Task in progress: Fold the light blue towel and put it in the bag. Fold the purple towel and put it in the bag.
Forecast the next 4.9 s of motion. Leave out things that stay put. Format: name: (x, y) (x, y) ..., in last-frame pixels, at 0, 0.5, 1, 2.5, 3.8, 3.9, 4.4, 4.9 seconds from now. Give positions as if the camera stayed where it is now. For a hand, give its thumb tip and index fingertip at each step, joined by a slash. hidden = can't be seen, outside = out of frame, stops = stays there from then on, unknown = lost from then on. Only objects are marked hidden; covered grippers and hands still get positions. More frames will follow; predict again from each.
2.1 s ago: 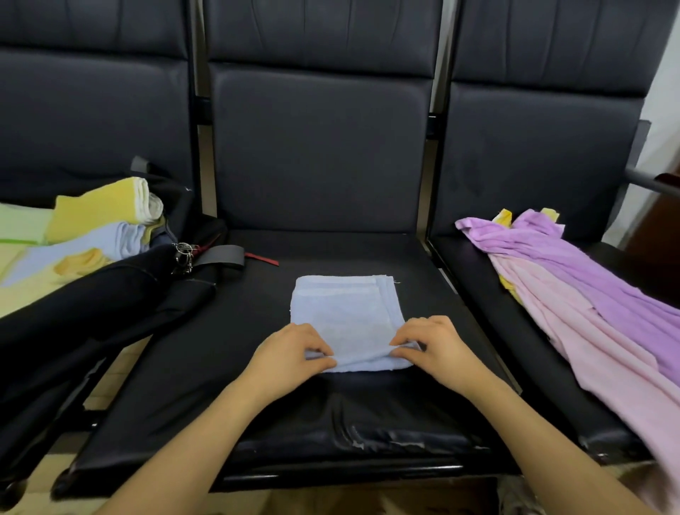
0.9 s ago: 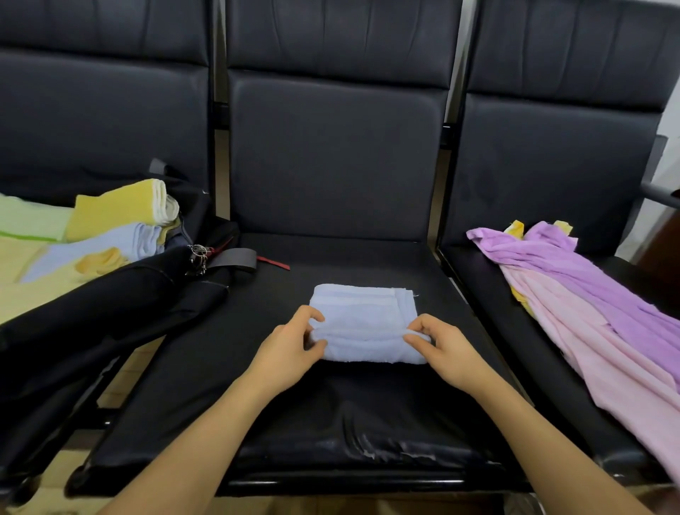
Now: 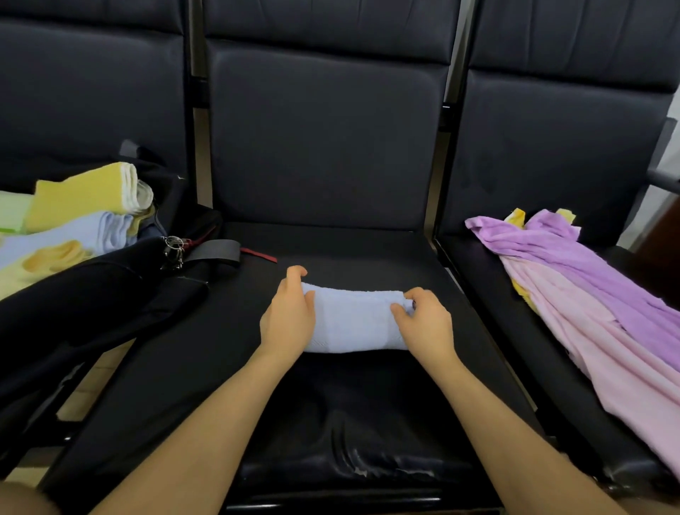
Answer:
light blue towel: (356, 321) (351, 325) (345, 331) (41, 232) (31, 223) outside (70, 225) (70, 225)
left hand: (306, 289)/(300, 271) (318, 296)/(301, 300) (316, 302)/(311, 279) (5, 222)/(14, 211) (32, 192)/(58, 191) (65, 189)/(84, 184) (351, 227)/(359, 212) (542, 288)/(536, 286)
right hand: (398, 303)/(401, 301) (380, 307)/(392, 286) (374, 315)/(371, 294) (75, 198)/(89, 193) (97, 205)/(100, 189) (121, 194)/(126, 180) (398, 240)/(394, 228) (594, 296)/(596, 286)

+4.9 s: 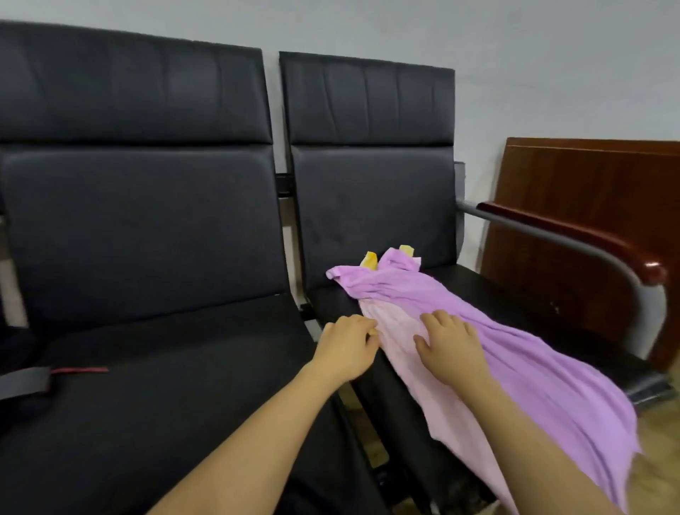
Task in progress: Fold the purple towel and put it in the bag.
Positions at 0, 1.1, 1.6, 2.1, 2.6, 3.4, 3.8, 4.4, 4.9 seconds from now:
purple towel: (510, 377) (493, 368) (451, 375) (446, 375) (327, 398) (232, 440) (233, 441) (232, 432) (215, 426)
left hand: (374, 332)/(375, 328) (399, 313)/(399, 328) (354, 330)/(350, 343) (347, 324)/(344, 340) (214, 314)/(220, 323) (167, 362)/(171, 351) (185, 472)/(199, 433) (166, 435)/(175, 435) (180, 431)/(186, 408)
right hand: (416, 327)/(422, 315) (427, 326)/(431, 333) (416, 319)/(423, 306) (413, 305)/(403, 302) (311, 307)/(299, 280) (236, 346)/(224, 349) (238, 374)/(229, 381) (203, 414)/(205, 387) (212, 393)/(211, 403)

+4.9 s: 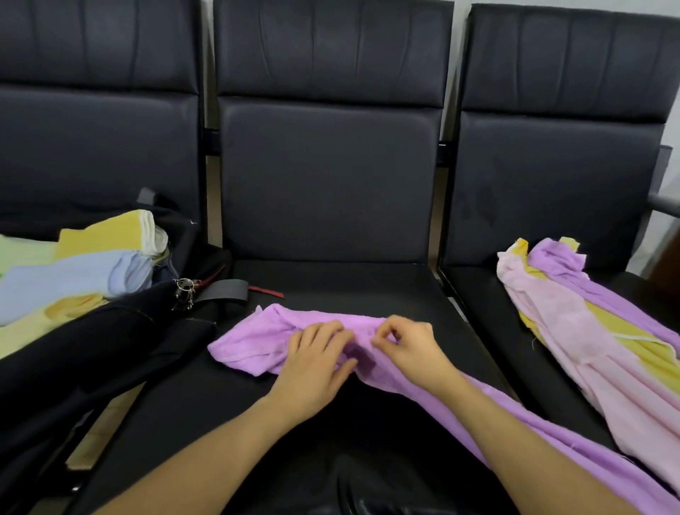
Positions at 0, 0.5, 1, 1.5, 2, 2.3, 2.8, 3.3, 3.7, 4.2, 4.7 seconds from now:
purple towel: (388, 366) (398, 358) (394, 382) (399, 393) (376, 365) (348, 354) (344, 364) (340, 367) (342, 340) (365, 293) (352, 260)
left hand: (352, 361)/(353, 344) (366, 306)/(373, 320) (349, 321)/(345, 316) (361, 420)/(348, 409) (299, 302)/(303, 309) (255, 262)/(267, 260) (267, 282)/(282, 262) (253, 281)/(263, 279) (266, 220)/(268, 201) (227, 124)/(241, 94) (195, 91)/(220, 95)
right hand: (375, 338)/(379, 346) (395, 300)/(396, 302) (415, 319)/(406, 312) (403, 343)/(394, 308) (425, 287)/(417, 279) (448, 268)/(454, 248) (420, 294)/(417, 285) (434, 282)/(427, 278) (442, 224)/(461, 197) (497, 129)/(486, 118) (523, 109)/(545, 54)

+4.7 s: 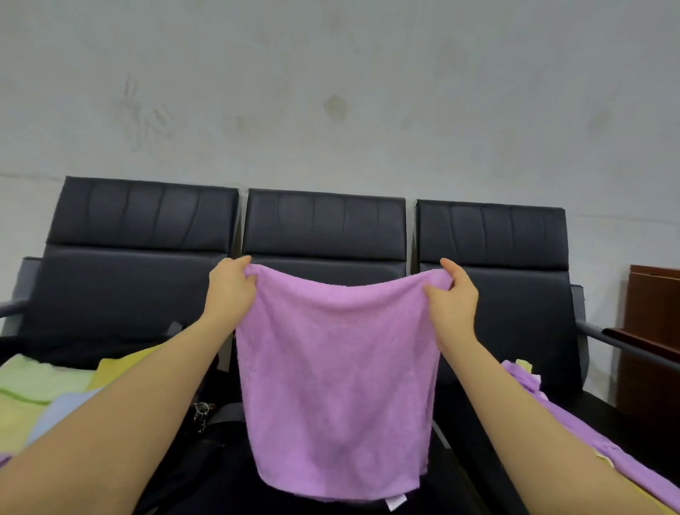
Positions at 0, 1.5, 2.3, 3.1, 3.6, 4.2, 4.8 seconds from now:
purple towel: (340, 384) (354, 391) (334, 400) (347, 395) (354, 319) (349, 467) (347, 449)
left hand: (246, 276)/(260, 278) (258, 278)/(250, 256) (238, 268)/(233, 279) (253, 278)/(256, 287) (263, 283)/(264, 284) (251, 418)/(248, 426) (261, 404)/(260, 398)
right hand: (435, 289)/(443, 260) (462, 300)/(461, 269) (457, 302)/(448, 301) (459, 292)/(456, 292) (454, 289)/(449, 289) (446, 417)/(442, 421) (421, 383)/(420, 390)

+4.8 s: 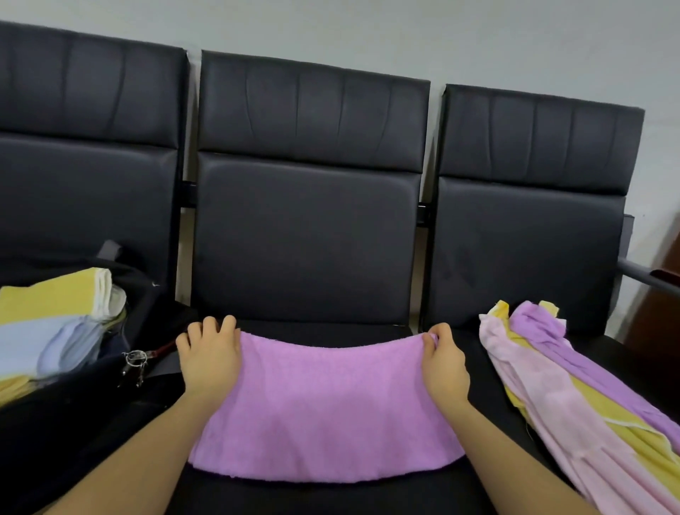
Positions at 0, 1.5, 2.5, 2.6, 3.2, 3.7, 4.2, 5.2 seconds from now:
purple towel: (331, 409) (331, 470) (315, 480) (332, 482) (335, 472) (313, 437) (310, 439) (322, 448)
left hand: (225, 350)/(221, 343) (221, 492)/(208, 447) (284, 393)/(294, 389) (307, 394)/(318, 399) (306, 461)/(305, 428) (284, 425)/(283, 392) (304, 480)/(324, 470) outside/(302, 490)
right hand: (432, 333)/(429, 340) (349, 464)/(338, 436) (355, 448)/(350, 428) (382, 441)/(373, 428) (362, 454)/(358, 424) (340, 432)/(336, 402) (331, 453)/(320, 424) (389, 504)/(377, 480)

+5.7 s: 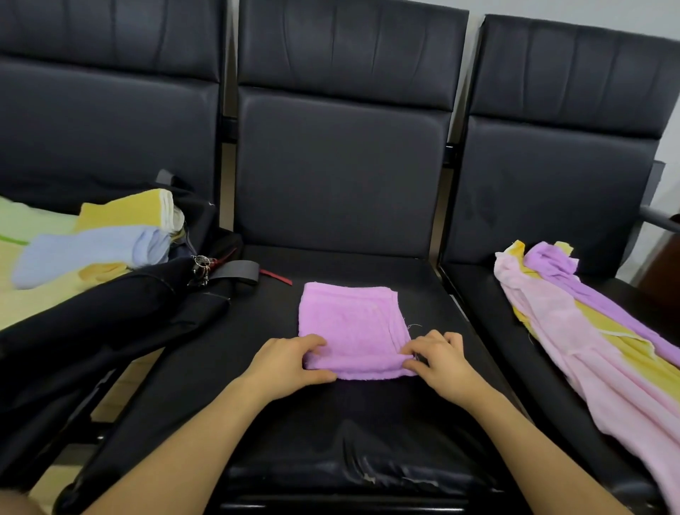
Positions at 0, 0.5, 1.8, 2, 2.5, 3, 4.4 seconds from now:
purple towel: (353, 331) (356, 331) (349, 346) (348, 351) (340, 348) (232, 264) (40, 210)
left hand: (335, 373)/(327, 339) (322, 337)/(327, 312) (316, 309)/(309, 289) (319, 316)/(313, 297) (294, 359)/(297, 324) (178, 258)/(173, 233) (16, 210)/(12, 208)
right hand: (402, 354)/(398, 353) (390, 381)/(394, 354) (378, 329)/(392, 314) (374, 336)/(387, 318) (364, 334)/(365, 317) (263, 239)/(262, 223) (57, 197)/(76, 201)

